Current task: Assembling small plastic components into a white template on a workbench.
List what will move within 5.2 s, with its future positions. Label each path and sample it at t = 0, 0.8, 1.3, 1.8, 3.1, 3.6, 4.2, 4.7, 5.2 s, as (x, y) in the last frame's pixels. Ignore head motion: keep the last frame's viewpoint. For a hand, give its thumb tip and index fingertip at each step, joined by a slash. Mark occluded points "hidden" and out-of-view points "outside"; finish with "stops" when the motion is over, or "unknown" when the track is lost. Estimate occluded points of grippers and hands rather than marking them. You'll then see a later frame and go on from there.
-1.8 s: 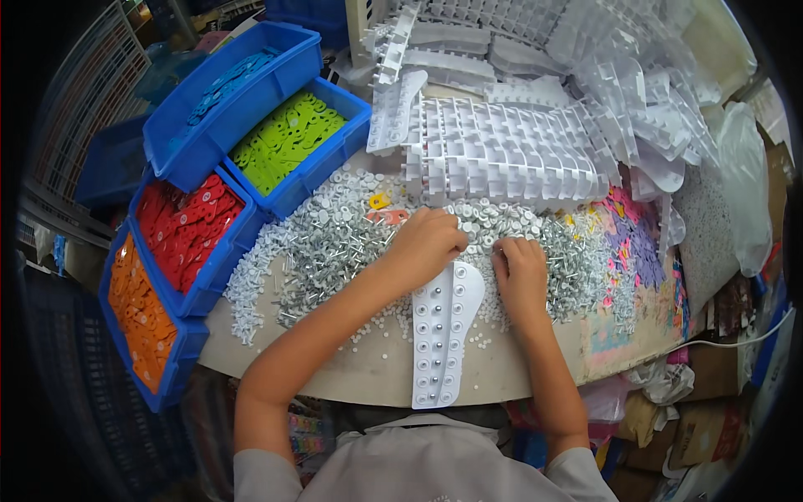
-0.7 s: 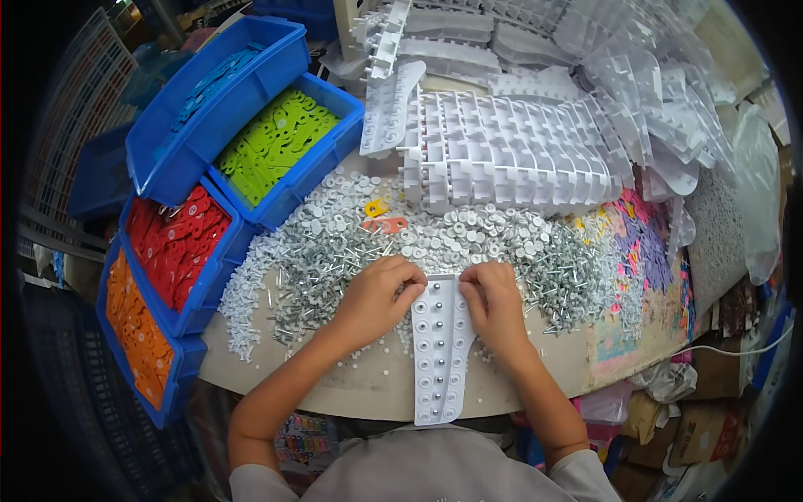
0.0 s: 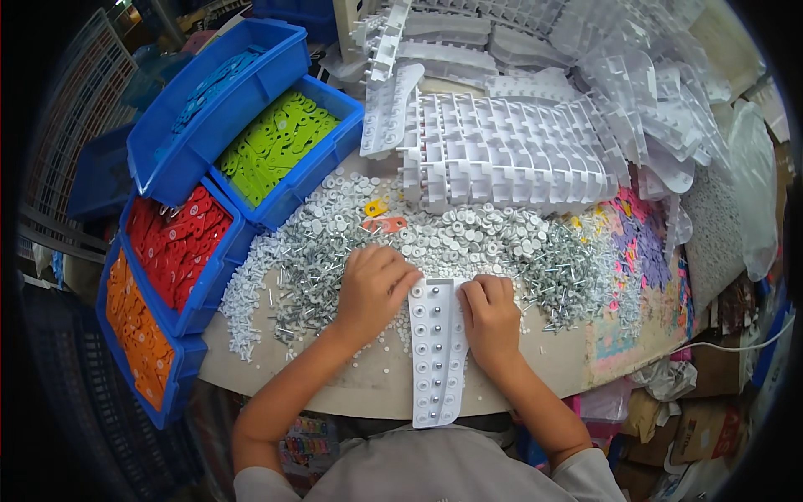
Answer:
white round plastic cap: hidden (410, 249) (423, 310) stops
white round plastic cap: hidden (499, 263) (463, 309) stops
white round plastic cap: hidden hidden hidden hidden (509, 278) (458, 331) stops
white round plastic cap: hidden hidden hidden hidden hidden hidden hidden (402, 237) (424, 351)
white round plastic cap: hidden hidden hidden hidden hidden hidden hidden (486, 277) (459, 346)
left hand: (416, 278)/(411, 274) (408, 262)/(402, 256) (422, 318)/(420, 312) (417, 295)/(411, 290) (424, 337)/(422, 330) (424, 339)/(420, 334) (396, 257)/(397, 249) (403, 247)/(402, 239) (423, 359)/(423, 352)
right hand: (464, 295)/(467, 291) (505, 270)/(503, 265) (468, 317)/(469, 310) (465, 315)/(468, 312) (509, 286)/(511, 279) (462, 334)/(463, 327) (492, 300)/(493, 295) (491, 282)/(491, 277) (468, 349)/(466, 343)

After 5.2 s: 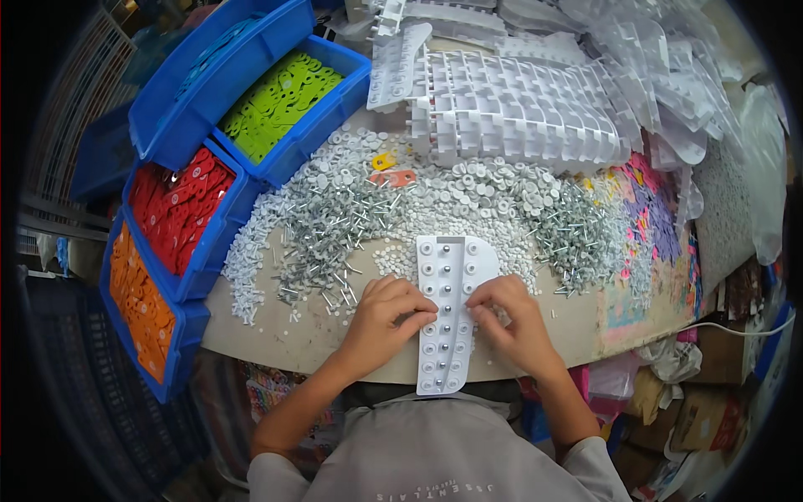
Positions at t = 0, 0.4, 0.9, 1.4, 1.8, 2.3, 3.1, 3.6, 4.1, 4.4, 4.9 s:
white round plastic cap: hidden hidden hidden (470, 199) (437, 326) (434, 331) (431, 338) stops
white round plastic cap: hidden hidden hidden (514, 211) (474, 323) (464, 328) stops
white round plastic cap: hidden hidden hidden hidden hidden hidden hidden hidden (489, 200) (436, 220) (407, 329)
white round plastic cap: hidden hidden hidden hidden hidden hidden (487, 207) (518, 261) (494, 312) (480, 329) (460, 345)
left hand: (431, 320)/(431, 313) (432, 317)/(426, 310) (453, 224)/(450, 220) (464, 213)/(465, 207) (431, 329)/(432, 320) (431, 335)/(426, 329) (474, 219)/(475, 214) (472, 208)/(471, 206) (475, 205)/(481, 198) (427, 218)/(427, 209) (395, 317)/(398, 308)
right hand: (478, 310)/(476, 303) (470, 314)/(470, 307) (497, 275)/(498, 269) (514, 220)/(518, 213) (484, 322)/(484, 316) (465, 334)/(467, 328) (489, 217)/(489, 210) (519, 266)/(522, 261) (501, 316)/(501, 308) (487, 334)/(486, 328) (463, 350)/(461, 342)

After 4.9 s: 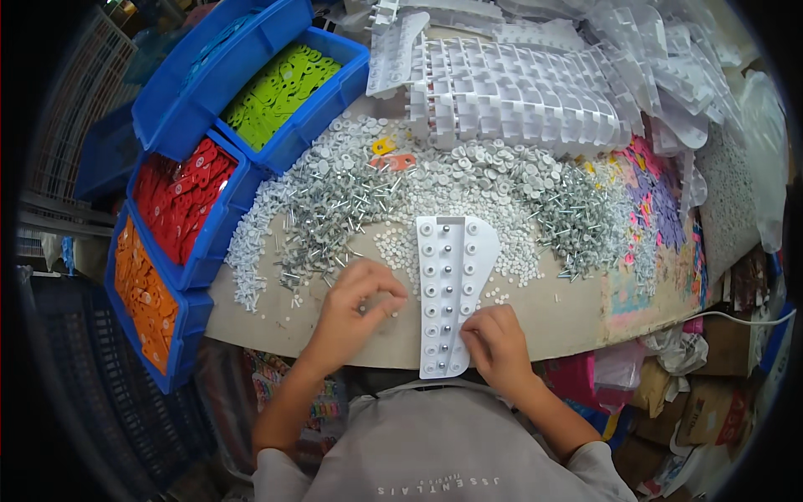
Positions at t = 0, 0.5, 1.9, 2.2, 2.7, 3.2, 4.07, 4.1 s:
white round plastic cap: (404, 301) (438, 330) (429, 334) stops
white round plastic cap: hidden hidden hidden hidden (432, 181) (446, 253) (433, 349) (433, 349)
white round plastic cap: hidden hidden hidden hidden hidden (508, 203) (460, 348) (460, 347)
left hand: (397, 299)/(400, 291) (435, 333)/(433, 328) (424, 325)/(421, 317) (396, 233)/(394, 227) (431, 188)/(428, 183) (436, 266)/(433, 255) (430, 356)/(425, 352) (431, 355)/(426, 351)
right hand: (466, 335)/(465, 326) (467, 337)/(465, 324) (467, 334)/(467, 325) (472, 332)/(471, 325) (510, 206)/(510, 199) (511, 211)/(511, 208) (467, 356)/(462, 347) (468, 356)/(462, 347)

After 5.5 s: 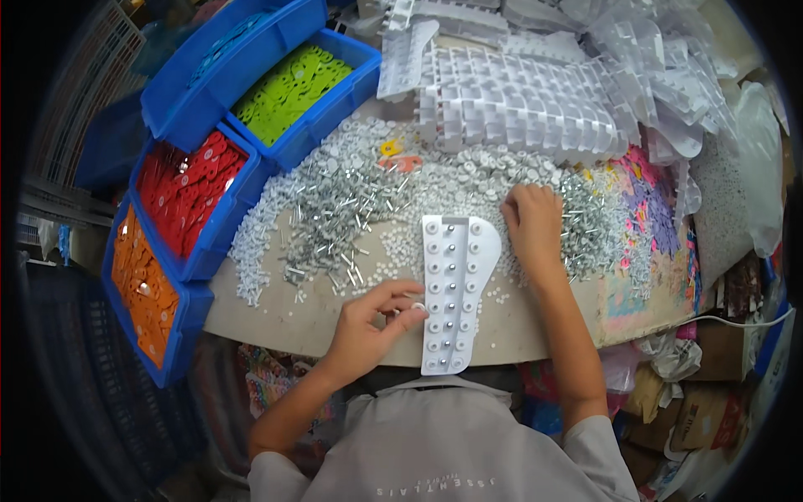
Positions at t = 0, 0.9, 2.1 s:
white round plastic cap: (419, 307) (438, 362) hidden
white round plastic cap: (507, 203) (457, 362) hidden
left hand: (419, 313)/(420, 303) (434, 366)/(433, 362) (447, 365)/(443, 336)
right hand: (507, 206)/(513, 203) (499, 326)/(498, 320) (314, 266)/(302, 261)

